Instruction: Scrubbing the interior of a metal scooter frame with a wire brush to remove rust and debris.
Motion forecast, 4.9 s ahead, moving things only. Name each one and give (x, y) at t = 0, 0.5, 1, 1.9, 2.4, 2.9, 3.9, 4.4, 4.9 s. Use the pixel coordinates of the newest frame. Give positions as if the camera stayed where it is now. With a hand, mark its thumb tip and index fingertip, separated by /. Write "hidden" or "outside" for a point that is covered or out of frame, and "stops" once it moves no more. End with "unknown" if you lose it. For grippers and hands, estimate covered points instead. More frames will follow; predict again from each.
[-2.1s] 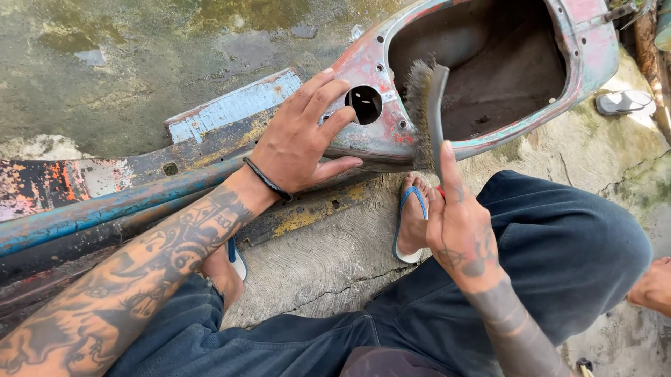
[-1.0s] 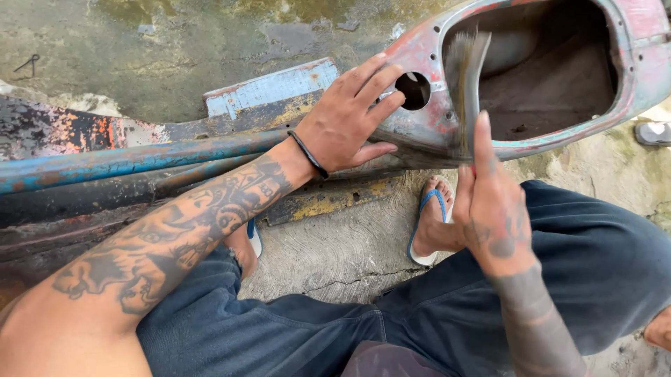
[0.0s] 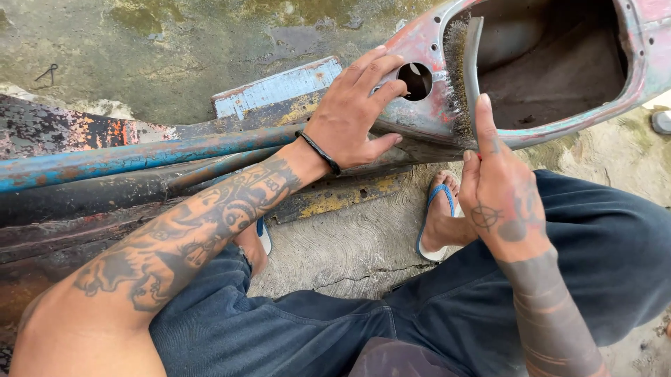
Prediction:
wire brush with red handle: (469, 90) (471, 84) (476, 92) (484, 111) (484, 110) (483, 109) (468, 101) (466, 120) (457, 123)
left hand: (399, 138)/(403, 91) (397, 130)/(400, 91) (397, 132)/(400, 91) (397, 130)/(402, 88) (387, 116)/(376, 72) (379, 112)/(374, 73) (370, 109)/(369, 71) (367, 112)/(370, 73) (364, 110)/(368, 74)
right hand: (473, 161)/(488, 100) (474, 157)/(489, 95) (480, 166)/(493, 101) (485, 179)/(501, 117) unknown

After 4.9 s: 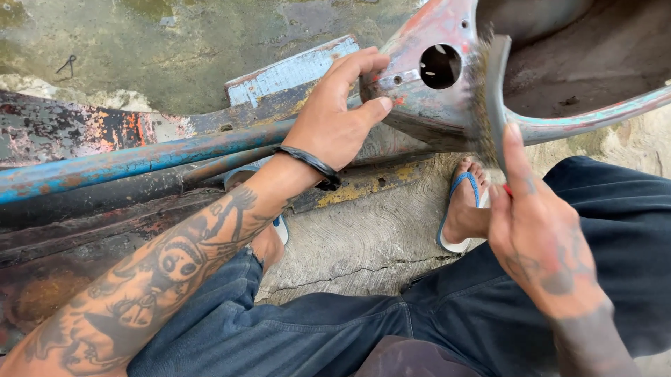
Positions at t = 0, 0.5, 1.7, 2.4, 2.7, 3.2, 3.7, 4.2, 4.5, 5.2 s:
wire brush with red handle: (493, 115) (509, 113) (508, 35) (519, 74) (517, 75) (521, 104) (511, 106) (522, 104) (524, 96) (528, 96)
left hand: (384, 103)/(389, 61) (387, 99)/(388, 64) (325, 136)/(310, 123) (320, 140)/(309, 125) (315, 139)/(295, 133) (317, 136)/(297, 133) (319, 137)/(306, 125) (319, 138)/(305, 121) (319, 139)/(310, 113) (318, 140)/(306, 113)
right hand: (497, 193)/(514, 128) (508, 193)/(529, 122) (547, 46)/(537, 33) (536, 61)/(581, 65) (527, 63)/(586, 60) (513, 104)/(561, 89) (515, 102)/(559, 91) (536, 95)/(584, 76) (537, 84)/(600, 66) (541, 89)/(605, 65)

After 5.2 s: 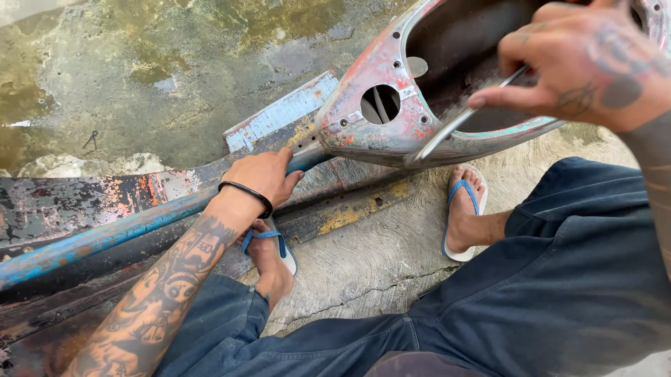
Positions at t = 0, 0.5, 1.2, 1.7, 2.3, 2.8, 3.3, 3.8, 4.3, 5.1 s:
wire brush with red handle: (469, 110) (461, 119) (482, 100) (454, 137) (462, 100) (425, 151) (439, 114) (435, 126) (422, 146) (439, 112)
right hand: (475, 103)/(530, 73) (468, 110)/(510, 84) (487, 86)/(529, 71) (456, 131)/(492, 104) (469, 88)/(506, 72) (422, 149)/(461, 116) (449, 103)/(487, 82) (438, 116)/(487, 93) (421, 139)/(458, 108) (446, 103)/(483, 84)

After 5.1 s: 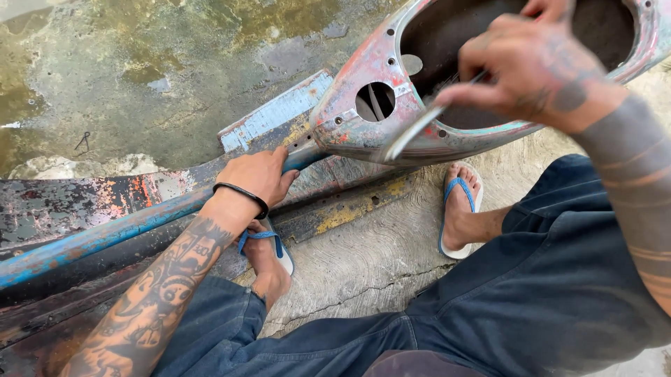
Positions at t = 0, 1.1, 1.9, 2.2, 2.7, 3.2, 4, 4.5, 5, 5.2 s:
wire brush with red handle: (434, 111) (426, 119) (443, 94) (419, 134) (439, 82) (421, 127) (420, 143) (432, 137) (459, 97) (433, 150)
right hand: (440, 101)/(477, 82) (429, 111)/(465, 91) (446, 85)/(486, 72) (421, 127)/(447, 93) (443, 70)/(485, 50) (423, 119)/(448, 94) (424, 135)/(446, 104) (429, 133)/(457, 96) (460, 89)/(493, 73) (430, 148)/(455, 108)

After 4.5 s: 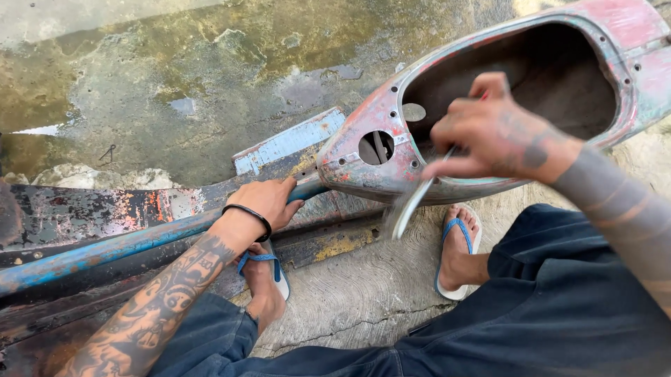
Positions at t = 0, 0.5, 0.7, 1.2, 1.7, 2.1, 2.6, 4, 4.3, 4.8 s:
wire brush with red handle: (426, 183) (452, 150) (426, 195) (449, 154) (439, 170) (423, 190) (410, 206) (406, 203) (402, 207) (420, 168)
left hand: (301, 202)/(291, 178) (302, 201)/(286, 190) stops
right hand: (423, 180)/(450, 150) (453, 144)/(483, 132) (423, 194)/(448, 160) (453, 149)/(475, 130) (441, 160)/(467, 137) (422, 184)/(448, 157) (403, 206)/(430, 172) (403, 201)/(423, 170) (399, 205)/(425, 170) (422, 161)/(455, 140)

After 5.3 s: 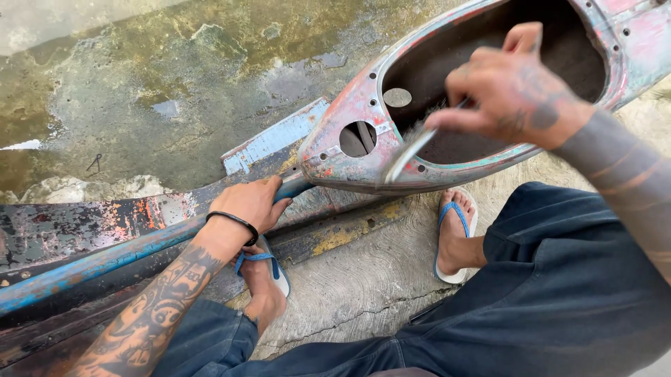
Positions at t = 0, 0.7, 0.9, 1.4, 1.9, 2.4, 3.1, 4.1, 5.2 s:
wire brush with red handle: (428, 134) (441, 132) (421, 170) (441, 131) (413, 183) (432, 147) (420, 158) (424, 172) (414, 165)
right hand: (429, 126)/(467, 112) (443, 124)/(486, 103) (419, 166)/(453, 133) (443, 123)/(480, 105) (411, 178)/(445, 146) (437, 141)/(462, 117) (423, 152)/(450, 123) (423, 167)/(459, 137) (414, 160)/(443, 128)

